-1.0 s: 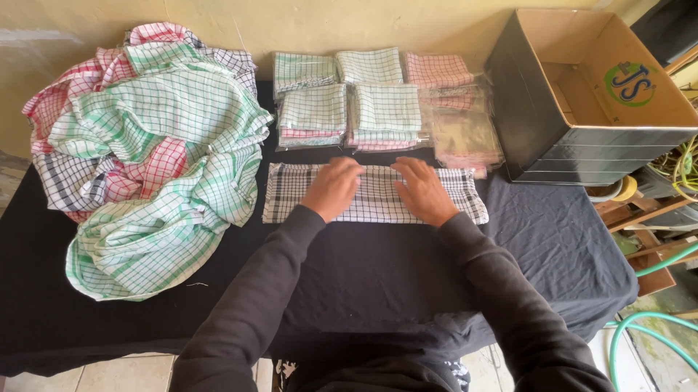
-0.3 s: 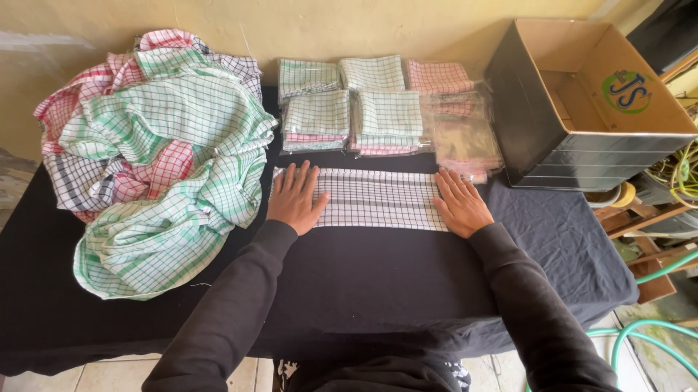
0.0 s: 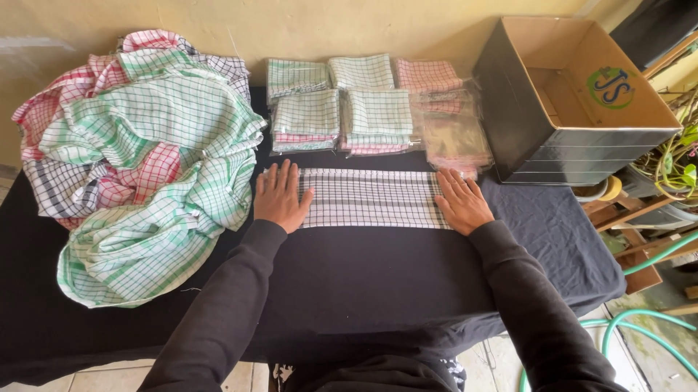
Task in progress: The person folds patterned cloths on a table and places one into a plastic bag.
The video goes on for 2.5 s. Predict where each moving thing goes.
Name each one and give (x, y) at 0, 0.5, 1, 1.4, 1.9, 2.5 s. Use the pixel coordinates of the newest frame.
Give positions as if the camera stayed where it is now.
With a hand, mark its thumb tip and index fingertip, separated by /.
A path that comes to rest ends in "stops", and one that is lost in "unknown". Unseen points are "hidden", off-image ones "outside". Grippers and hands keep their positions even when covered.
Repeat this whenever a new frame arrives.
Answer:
black and white checkered cloth: (373, 199) (367, 200) (375, 200) (407, 200) (404, 193) (409, 196)
left hand: (311, 190)/(294, 168) (285, 178)/(275, 174) (298, 157)/(288, 156) (370, 162)/(367, 140) (373, 225)/(386, 189) (371, 219)/(365, 187)
right hand: (437, 199)/(437, 175) (372, 203)/(365, 179) (315, 227)/(301, 207) (349, 173)/(348, 169) (391, 178)/(402, 170) (439, 181)/(443, 177)

